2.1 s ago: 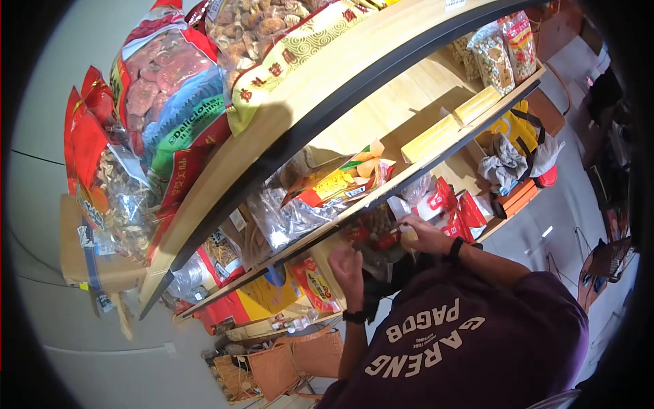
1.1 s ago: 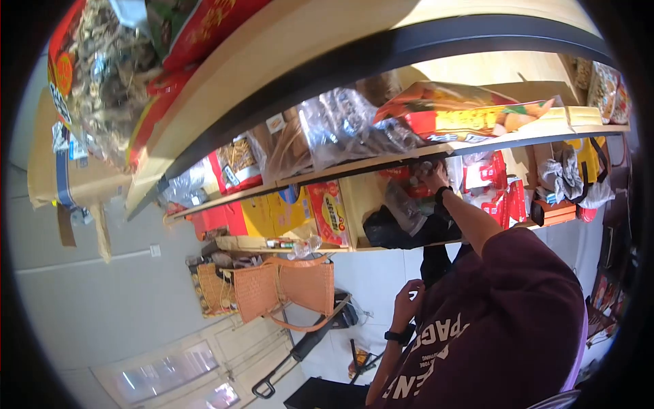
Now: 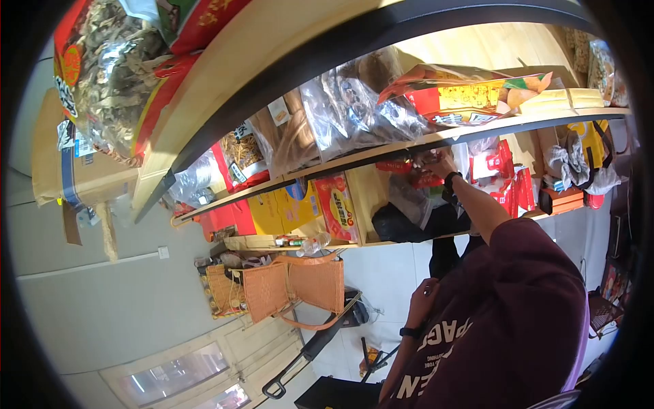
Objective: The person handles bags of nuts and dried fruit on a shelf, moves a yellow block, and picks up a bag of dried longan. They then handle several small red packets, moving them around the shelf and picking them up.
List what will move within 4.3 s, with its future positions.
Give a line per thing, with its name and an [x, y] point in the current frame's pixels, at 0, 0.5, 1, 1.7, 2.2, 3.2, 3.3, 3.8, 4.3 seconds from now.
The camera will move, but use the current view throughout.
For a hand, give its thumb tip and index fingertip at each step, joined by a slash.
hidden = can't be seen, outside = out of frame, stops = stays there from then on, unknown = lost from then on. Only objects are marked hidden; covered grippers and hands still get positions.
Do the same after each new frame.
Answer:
red and yellow bag of dried longan: [423, 168] [438, 181] [483, 223] [537, 250] [573, 193] [461, 46] [442, 48] hidden hidden
red and yellow bag of dried longan: [465, 98] [465, 98] [465, 98] [465, 98] [465, 98] [465, 98] [465, 98] [454, 67] [452, 69]
left hand: [438, 285]/[435, 280] [429, 270]/[428, 264] [460, 253]/[469, 245] [506, 278]/[519, 260] [451, 200]/[449, 188] [436, 197]/[431, 189] [442, 195]/[438, 186] [501, 142]/[498, 109] [494, 96]/[467, 50]
right hand: [423, 167]/[437, 156] [439, 185]/[453, 173] [489, 265]/[499, 242] [509, 293]/[536, 261] [559, 217]/[579, 181] [478, 66]/[469, 36] [467, 46]/[448, 33] [449, 37]/[429, 20] outside

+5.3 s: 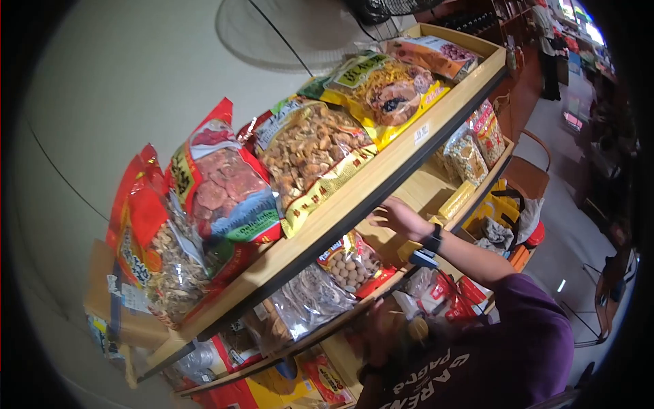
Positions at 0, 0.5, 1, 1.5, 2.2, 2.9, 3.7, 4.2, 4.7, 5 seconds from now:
small red and white packet: [471, 293] [471, 293] [471, 293] [471, 293] [473, 289] [467, 295] [501, 249] [471, 197] [458, 171] [459, 173]
left hand: [398, 315]/[390, 304] [408, 362]/[406, 355] [419, 375]/[420, 368] [430, 385]/[433, 378] [457, 354]/[456, 348] [470, 333]/[462, 329] [493, 287]/[478, 276] [476, 224]/[461, 213] [459, 190]/[449, 182] [462, 186]/[454, 182]
right hand: [377, 196]/[366, 200] [453, 282]/[449, 285] [479, 323]/[480, 324] [477, 346]/[480, 342] [468, 317]/[467, 312] [457, 314]/[450, 314] [477, 247]/[475, 264] [483, 221]/[474, 199] [468, 181]/[464, 169] [471, 182]/[469, 172]

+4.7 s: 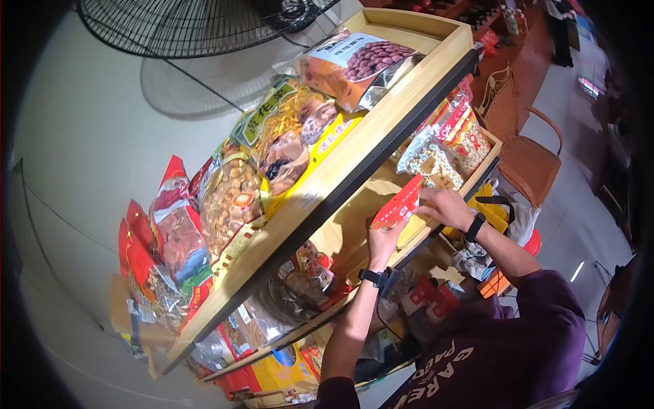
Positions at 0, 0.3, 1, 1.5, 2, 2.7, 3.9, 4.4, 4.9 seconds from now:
small red and white packet: [399, 204] [406, 202] [407, 204] [412, 200] stops
small red and white packet: [438, 309] [438, 309] [438, 309] [438, 309] [438, 309] [433, 322] [399, 339] [404, 279] [411, 186]
left hand: [407, 219]/[399, 208] [416, 211]/[410, 204] [417, 221]/[393, 198] [414, 300]/[398, 288] [422, 351]/[419, 346] [415, 349]/[409, 341] [419, 344]/[406, 334] [396, 300]/[385, 292] [386, 224]/[374, 211]
right hand: [417, 212]/[417, 194] [426, 208]/[428, 192] [427, 211]/[429, 193] [448, 279]/[448, 270] [445, 302]/[450, 291] [427, 327]/[421, 325] [418, 340]/[402, 326] [401, 295]/[392, 273] [406, 205]/[389, 186]

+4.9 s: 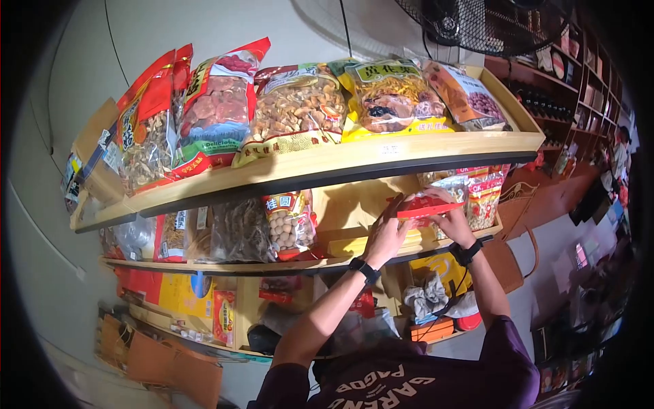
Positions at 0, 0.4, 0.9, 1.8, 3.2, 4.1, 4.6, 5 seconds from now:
left hand: [413, 215]/[408, 200] [402, 215]/[400, 219] [413, 215]/[407, 211] [410, 244]/[400, 227] [356, 357]/[355, 354] [346, 362]/[346, 360] [352, 360]/[352, 354] [356, 355]/[355, 349]
right hand: [428, 214]/[428, 192] [422, 214]/[427, 210] [426, 215]/[439, 192] [402, 225]/[406, 202] [372, 330]/[374, 331] [367, 315]/[370, 314] [363, 310]/[362, 307] [367, 303]/[366, 304]

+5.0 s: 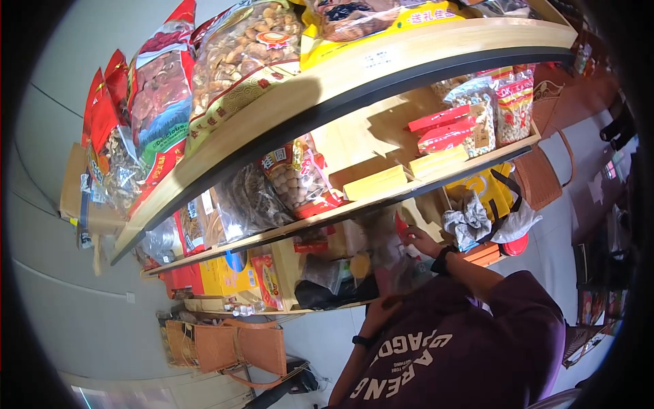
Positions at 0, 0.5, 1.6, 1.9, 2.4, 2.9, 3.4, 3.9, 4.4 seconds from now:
small red and white packet: [447, 137] [447, 137] [447, 137] [447, 137] [435, 141] [439, 141] [438, 140] [450, 135] [437, 123]
small red and white packet: [439, 120] [439, 120] [439, 120] [439, 120] [426, 128] [422, 130] [417, 132] [421, 130] [415, 122]
small red and white packet: [396, 233] [386, 267] [380, 257] [390, 191] [392, 103] [428, 105] [423, 105] stops
left hand: [400, 304]/[399, 296] [395, 285]/[381, 263] [385, 271]/[376, 256] [390, 197]/[382, 182] [392, 126]/[383, 111] [419, 122]/[421, 105] [413, 125]/[411, 117] [407, 118]/[405, 119] [399, 118]/[398, 112]
right hand: [404, 240]/[403, 241] [397, 253]/[392, 258] [398, 261]/[389, 236] [420, 188]/[435, 156] [435, 150]/[445, 130] [437, 149]/[447, 132] [435, 150]/[444, 130] [450, 161]/[450, 153] [441, 147]/[447, 128]

